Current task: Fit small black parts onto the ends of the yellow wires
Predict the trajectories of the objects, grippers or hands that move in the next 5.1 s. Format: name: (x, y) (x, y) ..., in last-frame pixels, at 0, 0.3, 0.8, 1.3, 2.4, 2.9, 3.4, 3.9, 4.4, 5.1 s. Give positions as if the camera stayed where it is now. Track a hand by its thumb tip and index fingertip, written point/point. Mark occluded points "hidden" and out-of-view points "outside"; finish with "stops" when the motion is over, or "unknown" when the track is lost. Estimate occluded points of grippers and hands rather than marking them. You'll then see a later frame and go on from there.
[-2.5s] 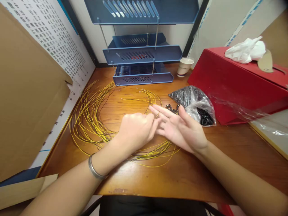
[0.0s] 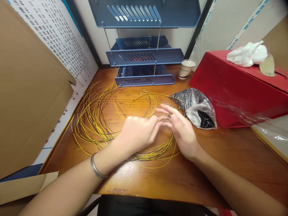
left hand: (158, 123)/(150, 125) (158, 124)/(151, 124) (160, 126)/(154, 126) (160, 120)/(160, 112) (154, 108)/(157, 108) (159, 118)/(159, 117) (160, 118)/(160, 114) (159, 118)/(158, 117) stops
right hand: (172, 115)/(161, 106) (165, 119)/(157, 111) (159, 121)/(156, 114) (164, 116)/(166, 126) (159, 119)/(164, 105) (167, 115)/(165, 112) (164, 117)/(163, 119) (166, 115)/(163, 120) (163, 121)/(163, 111) (166, 117)/(163, 118)

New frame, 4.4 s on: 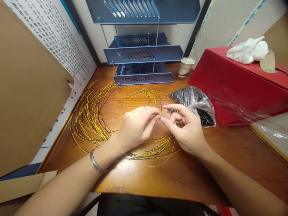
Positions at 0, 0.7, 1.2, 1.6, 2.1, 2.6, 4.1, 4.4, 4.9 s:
right hand: (161, 119)/(162, 109) (164, 115)/(162, 117) (165, 117)/(165, 120) (164, 120)/(165, 123) (163, 118)/(163, 122) (163, 117)/(163, 123) (161, 119)/(160, 118) (162, 117)/(160, 120) (163, 117)/(162, 121)

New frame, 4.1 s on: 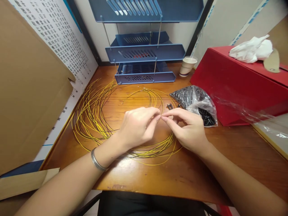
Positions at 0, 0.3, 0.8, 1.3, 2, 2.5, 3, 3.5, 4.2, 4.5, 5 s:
right hand: (163, 118)/(162, 117) (163, 116)/(161, 119) (164, 116)/(163, 120) (165, 116)/(167, 126) (167, 116)/(163, 119) (164, 119)/(163, 120) (168, 116)/(168, 118) (166, 117)/(163, 117) (167, 115)/(168, 120) (169, 114)/(171, 127) (167, 116)/(164, 114)

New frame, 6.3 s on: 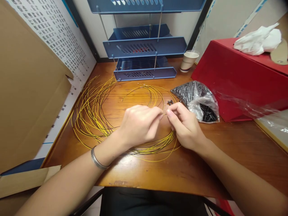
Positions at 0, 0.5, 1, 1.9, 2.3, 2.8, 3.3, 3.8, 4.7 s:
right hand: (167, 111)/(167, 118) (166, 111)/(169, 121) (165, 112)/(172, 124) (164, 112)/(167, 123) (165, 112)/(164, 119) (164, 113)/(164, 119) (165, 112)/(168, 123) (165, 113)/(164, 117) (164, 112)/(165, 120)

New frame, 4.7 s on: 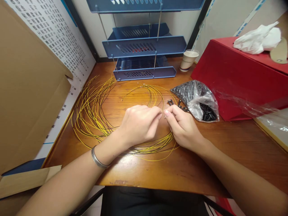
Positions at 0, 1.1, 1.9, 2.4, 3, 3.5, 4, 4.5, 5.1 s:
left hand: (159, 117)/(157, 117) (162, 112)/(165, 112) (164, 108)/(165, 110) (166, 114)/(165, 105) (161, 111)/(162, 110) (161, 112)/(163, 110) (159, 112)/(161, 113) stops
right hand: (164, 112)/(165, 120) (162, 119)/(158, 113) (167, 114)/(165, 115) (167, 110)/(166, 111) (166, 112)/(165, 114) (166, 112)/(164, 113) (165, 112)/(163, 114) (166, 113)/(165, 116) (165, 113)/(165, 116)

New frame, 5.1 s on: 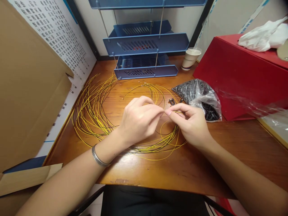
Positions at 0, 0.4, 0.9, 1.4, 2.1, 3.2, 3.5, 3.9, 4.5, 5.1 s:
thin yellow wire: (165, 112) (164, 111) (163, 112) (161, 114) stops
left hand: (160, 113)/(162, 114) (161, 113)/(161, 113) (160, 114)/(159, 115) (158, 113)/(155, 118) (162, 116)/(158, 111) (160, 115)/(155, 119) (160, 117)/(158, 110) (159, 117)/(160, 114) (163, 117)/(158, 114) (160, 117)/(157, 118)
right hand: (166, 112)/(166, 115) (167, 112)/(167, 115) (166, 113)/(165, 115) (165, 114)/(165, 117) (166, 114)/(165, 116) (164, 115)/(163, 118) stops

